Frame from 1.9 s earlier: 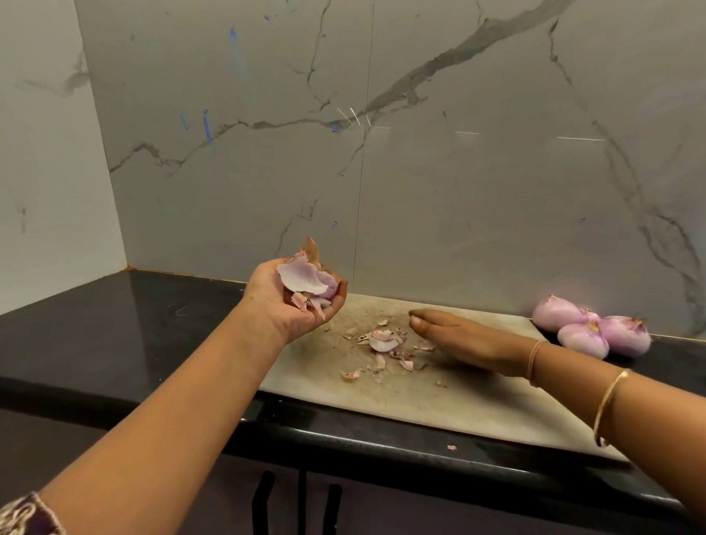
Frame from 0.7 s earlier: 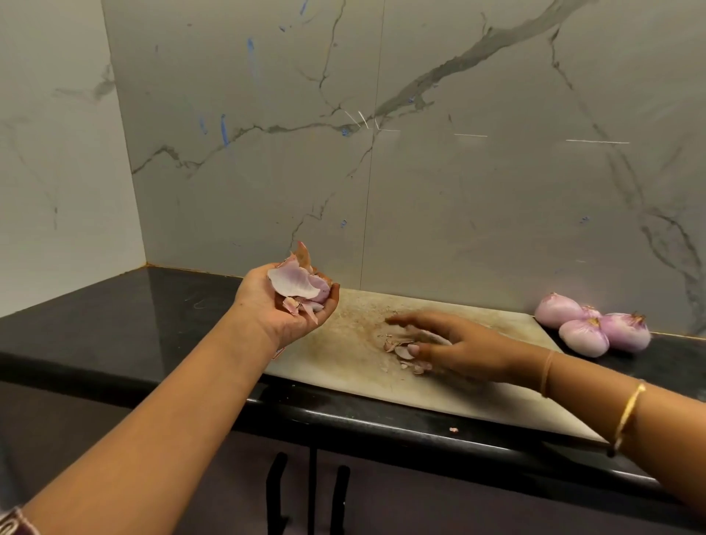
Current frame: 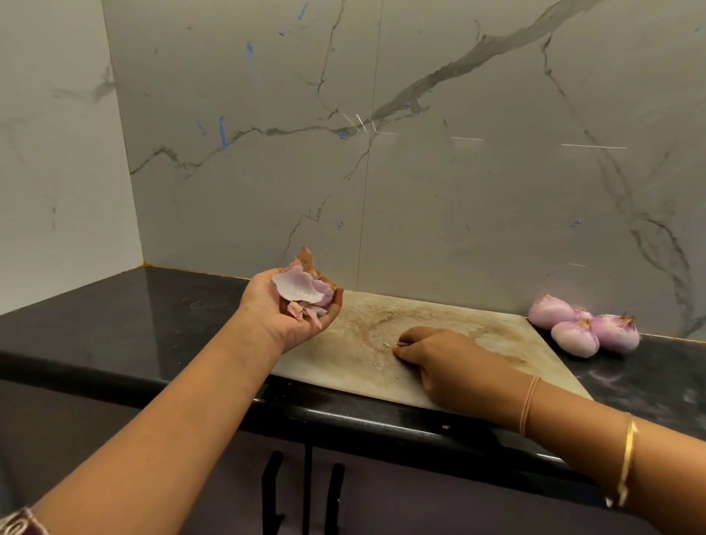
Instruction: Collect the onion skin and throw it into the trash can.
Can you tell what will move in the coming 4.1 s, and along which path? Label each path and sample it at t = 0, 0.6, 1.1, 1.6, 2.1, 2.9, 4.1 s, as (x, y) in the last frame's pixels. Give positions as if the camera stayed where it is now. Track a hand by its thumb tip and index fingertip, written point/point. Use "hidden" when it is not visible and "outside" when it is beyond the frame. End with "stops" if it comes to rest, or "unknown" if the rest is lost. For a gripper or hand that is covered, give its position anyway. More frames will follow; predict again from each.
bunch of onion skins: (304, 288) (295, 301) (179, 311) outside outside outside outside
left hand: (306, 263)/(324, 271) (301, 273)/(316, 275) (208, 276)/(228, 272) outside outside outside (112, 410)/(137, 399)
right hand: (410, 353)/(390, 351) (422, 314)/(410, 294) (254, 293)/(251, 270) outside outside outside (153, 444)/(124, 421)

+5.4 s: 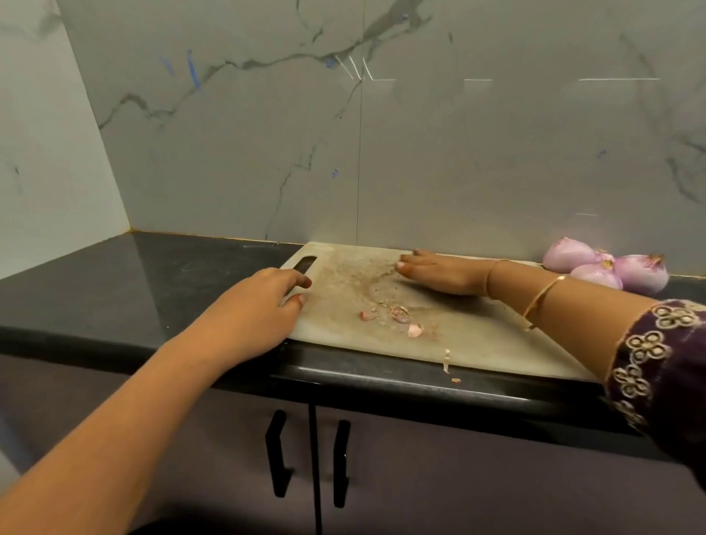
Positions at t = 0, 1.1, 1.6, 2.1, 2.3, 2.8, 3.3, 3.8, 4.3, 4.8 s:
small onion skin scraps: (399, 318) hidden hidden (423, 447) (415, 449) (412, 445) (433, 447) (419, 445) (400, 461) (399, 458)
left hand: (308, 287)/(315, 273) (447, 438)/(510, 457) unknown
right hand: (396, 265)/(396, 256) (375, 342)/(350, 318) unknown

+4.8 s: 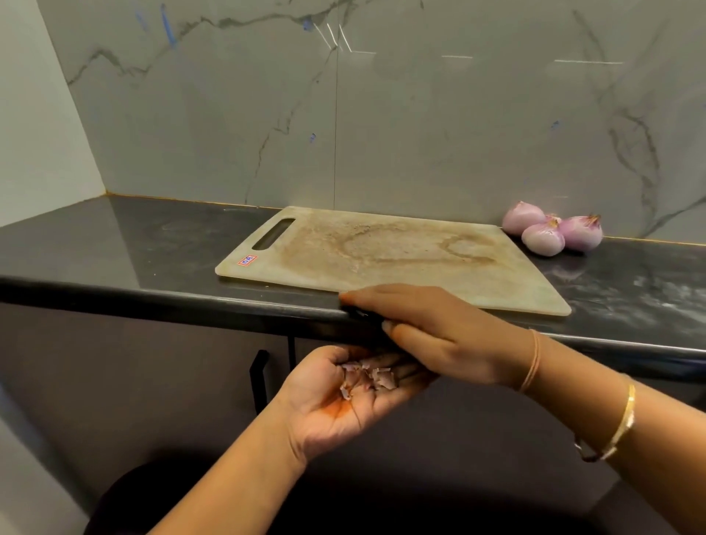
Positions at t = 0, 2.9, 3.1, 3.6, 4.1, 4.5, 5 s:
small onion skin scraps: (367, 378) hidden outside hidden hidden hidden hidden
left hand: (381, 338)/(433, 345) outside outside outside outside (124, 287)/(118, 263) (461, 178)/(466, 164)
right hand: (383, 321)/(339, 293) outside outside unknown

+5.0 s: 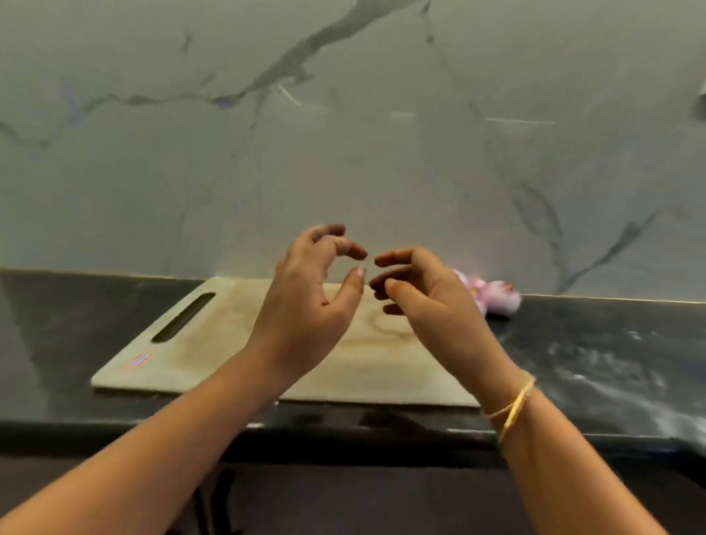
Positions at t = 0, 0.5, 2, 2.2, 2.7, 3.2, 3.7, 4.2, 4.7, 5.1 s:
pale peeled onion: (477, 302) (477, 302) (337, 256) (291, 251) (275, 273) (271, 274) (275, 273) stops
peeled onion with brown tip: (502, 298) (502, 298) (418, 257) (356, 259) (316, 277) stops
large pink peeled onion: (460, 280) (460, 280) (460, 280) (460, 280) (460, 280) (460, 280) (460, 280) (460, 280) (458, 278) (447, 275)
left hand: (365, 269)/(371, 251) (471, 300)/(461, 275) (346, 264)/(338, 260) (303, 262)/(297, 255) (282, 283)/(285, 257) (288, 283)/(283, 243) (350, 260)/(349, 247) (467, 285)/(444, 248) (477, 287)/(446, 265) (461, 284)/(439, 257)
right hand: (383, 277)/(371, 263) (487, 264)/(502, 252) (402, 252)/(418, 245) (342, 252)/(355, 244) (301, 275)/(313, 257) (313, 269)/(325, 247) (414, 257)/(414, 260) (492, 265)/(492, 262) (473, 286)/(476, 279) (474, 281)/(483, 277)

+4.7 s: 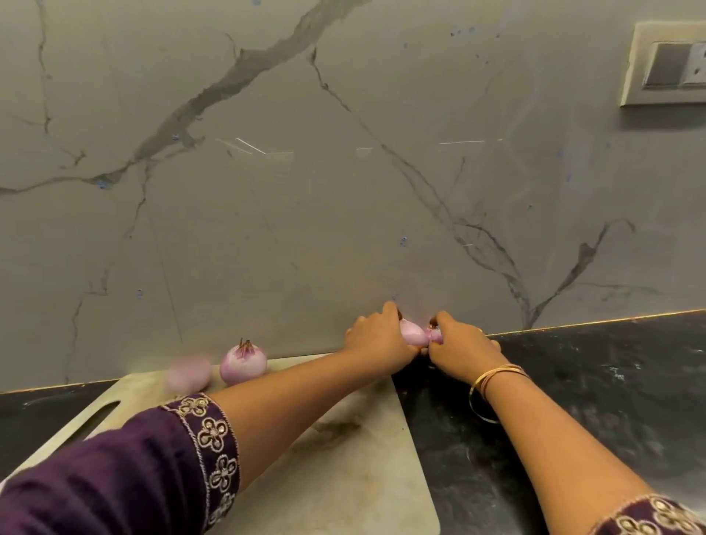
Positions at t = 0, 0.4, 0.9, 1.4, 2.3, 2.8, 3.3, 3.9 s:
large pink peeled onion: (409, 334) (393, 335) (197, 376) (161, 407) (177, 394) (178, 398) (169, 397) (180, 400)
small peeled onion: (435, 335) (437, 338) (342, 346) (207, 404) (219, 395) (223, 398) (203, 404) (218, 399)
left hand: (430, 343)/(394, 319) (409, 345)/(384, 314) (221, 394)/(208, 345) (175, 425)/(170, 373) (180, 428)/(190, 361) (178, 431)/(182, 343) (178, 428)/(184, 366) (190, 431)/(186, 345)
right hand: (428, 340)/(431, 330) (428, 333)/(437, 327) (339, 343)/(347, 333) (209, 401)/(222, 394) (212, 401)/(246, 353) (218, 398)/(263, 345) (209, 392)/(221, 385) (235, 389)/(241, 359)

